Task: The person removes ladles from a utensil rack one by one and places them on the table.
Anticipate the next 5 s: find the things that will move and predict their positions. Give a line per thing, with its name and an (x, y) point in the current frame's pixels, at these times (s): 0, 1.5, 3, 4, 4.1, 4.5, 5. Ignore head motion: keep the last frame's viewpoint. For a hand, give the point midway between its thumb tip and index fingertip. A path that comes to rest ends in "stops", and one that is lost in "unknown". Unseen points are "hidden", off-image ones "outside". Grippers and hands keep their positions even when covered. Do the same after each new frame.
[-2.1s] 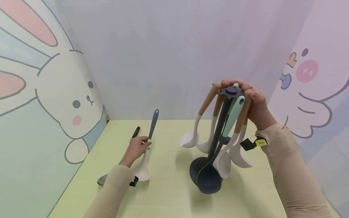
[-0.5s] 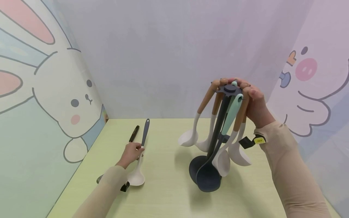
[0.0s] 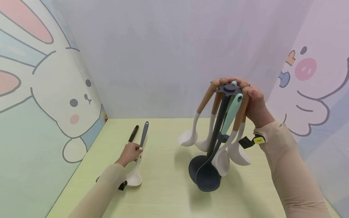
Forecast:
left hand: (140, 154) (136, 157) (135, 158) (136, 147) (139, 141) (157, 127) (178, 126)
right hand: (236, 84) (235, 85) (242, 78) (234, 85) (235, 85) stops

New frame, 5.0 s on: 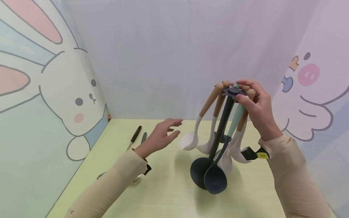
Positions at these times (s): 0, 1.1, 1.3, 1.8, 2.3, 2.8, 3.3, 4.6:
large white ladle with wooden handle: (200, 119) (199, 121) (198, 122) (199, 124) stops
left hand: (181, 127) (199, 122) (200, 122) (202, 126) (203, 129) (203, 129) (205, 127) (203, 129)

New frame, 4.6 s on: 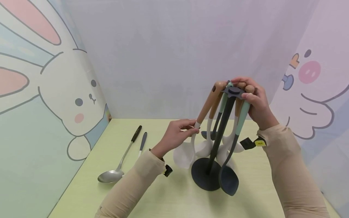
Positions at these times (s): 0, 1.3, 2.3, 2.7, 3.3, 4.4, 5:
large white ladle with wooden handle: (197, 125) (194, 127) (190, 130) (189, 132) (187, 134) (183, 139) (179, 141)
left hand: (200, 128) (197, 130) (194, 132) (193, 134) (191, 135) (187, 138) (184, 139)

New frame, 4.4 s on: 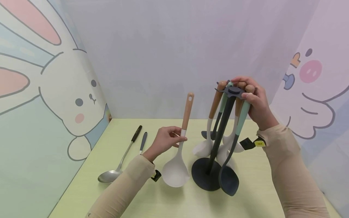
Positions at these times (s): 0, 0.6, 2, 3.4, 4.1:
large white ladle with wooden handle: (182, 139) (179, 141) (170, 145) (163, 148) hidden
left hand: (186, 138) (183, 139) (173, 141) (165, 144) unknown

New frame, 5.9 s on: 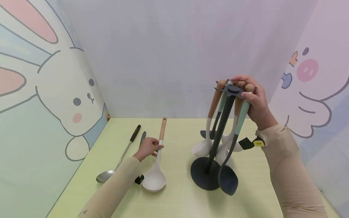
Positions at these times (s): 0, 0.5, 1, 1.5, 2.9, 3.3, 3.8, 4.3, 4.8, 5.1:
large white ladle with wooden handle: (159, 153) (158, 156) (158, 158) (156, 159) (155, 160) (156, 160) (161, 143) stops
left hand: (162, 148) (162, 150) (160, 153) (160, 154) (156, 155) (156, 152) (156, 138) (170, 125) (195, 124) (205, 121)
right hand: (239, 85) (239, 85) (239, 85) (239, 85) (248, 82) (241, 84) (240, 86) (241, 87) stops

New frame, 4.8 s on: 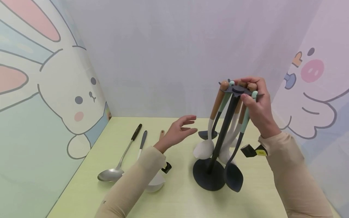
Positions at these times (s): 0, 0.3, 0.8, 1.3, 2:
left hand: (197, 124) (207, 121) (217, 122) (220, 124) unknown

